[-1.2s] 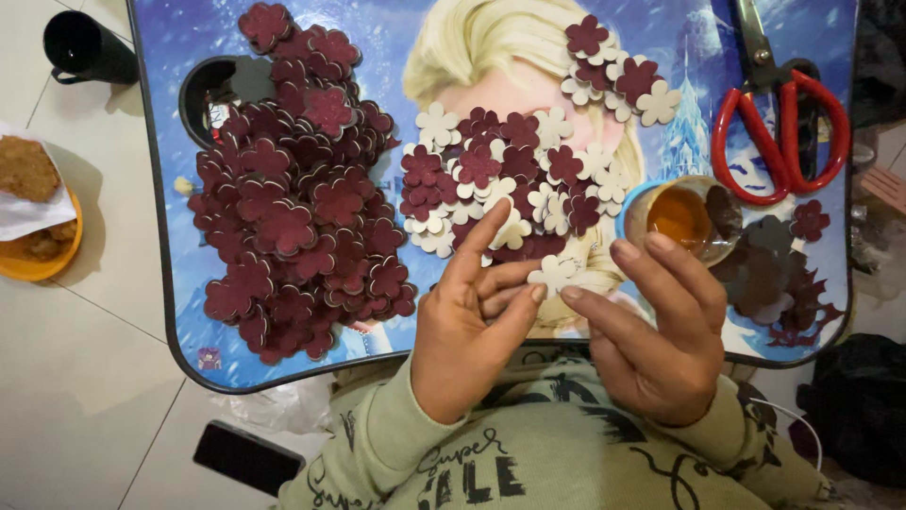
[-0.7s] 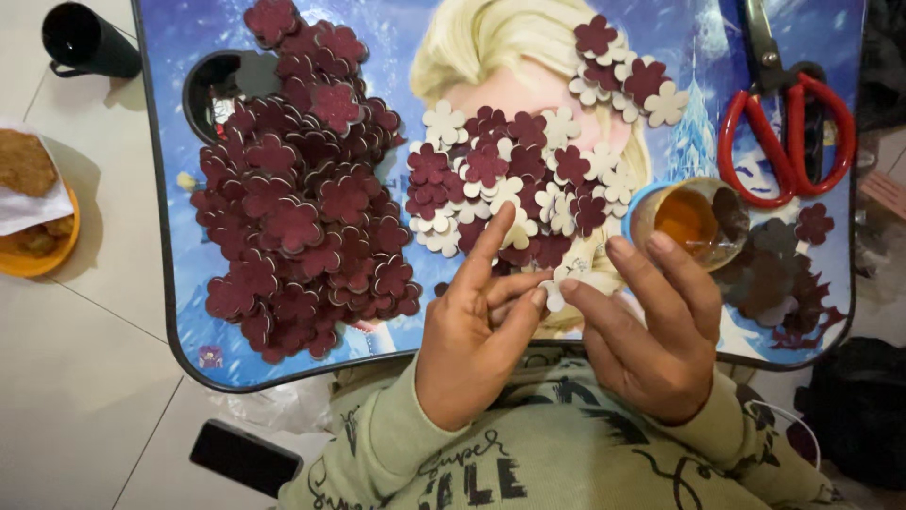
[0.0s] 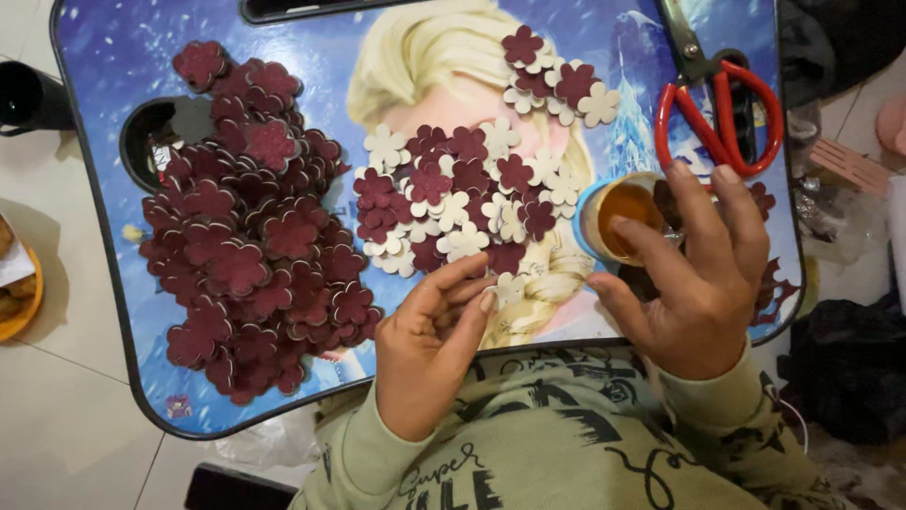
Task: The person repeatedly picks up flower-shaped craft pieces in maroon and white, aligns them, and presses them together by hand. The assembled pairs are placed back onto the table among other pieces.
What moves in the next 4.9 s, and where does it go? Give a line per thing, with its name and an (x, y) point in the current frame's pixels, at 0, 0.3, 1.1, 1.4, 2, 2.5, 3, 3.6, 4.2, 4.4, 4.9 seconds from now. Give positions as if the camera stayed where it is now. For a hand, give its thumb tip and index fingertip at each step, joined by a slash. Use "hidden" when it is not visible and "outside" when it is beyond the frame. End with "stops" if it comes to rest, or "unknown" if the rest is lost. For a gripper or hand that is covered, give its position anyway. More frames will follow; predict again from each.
maroon flower cutout with white back: (507, 289) (507, 288) (520, 300) (515, 299) (514, 297) (517, 318) (508, 311) (501, 315) (511, 318) (518, 320) (493, 333)
dark brown flower cutout: hidden hidden hidden hidden hidden hidden (453, 314) (454, 323) (457, 319) (476, 320) (485, 333)
left hand: (487, 304)/(480, 261) (484, 301)/(479, 261) (501, 304)/(497, 255) (495, 301)/(491, 251) (491, 300)/(481, 247) (464, 331)/(455, 293) (463, 360)/(452, 327) (463, 345)/(434, 317) (458, 334)/(449, 321) (460, 329)/(463, 284) (461, 336)/(448, 267)
right hand: (586, 272)/(626, 228) (595, 282)/(640, 239) (563, 322)/(537, 305) (560, 317)/(529, 300) (569, 317)/(550, 296) (549, 325)/(557, 305) (535, 310)/(546, 276) (525, 313)/(533, 282) (537, 313)/(546, 281) (542, 314)/(549, 279) (517, 328)/(515, 284)

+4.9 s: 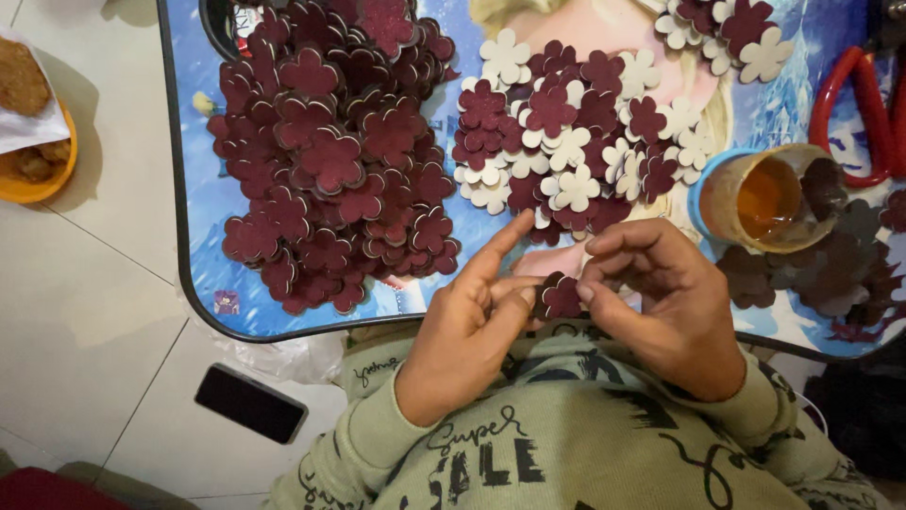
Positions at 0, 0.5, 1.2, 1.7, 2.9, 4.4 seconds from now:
left hand: (528, 292)/(524, 217) (515, 296)/(516, 211) (544, 305)/(519, 217) (543, 301)/(519, 213) (547, 293)/(489, 191) (556, 287)/(514, 201)
right hand: (589, 297)/(598, 249) (580, 297)/(589, 249) (579, 298)/(592, 247) (588, 305)/(600, 243) (583, 313)/(599, 235) (569, 323)/(595, 215)

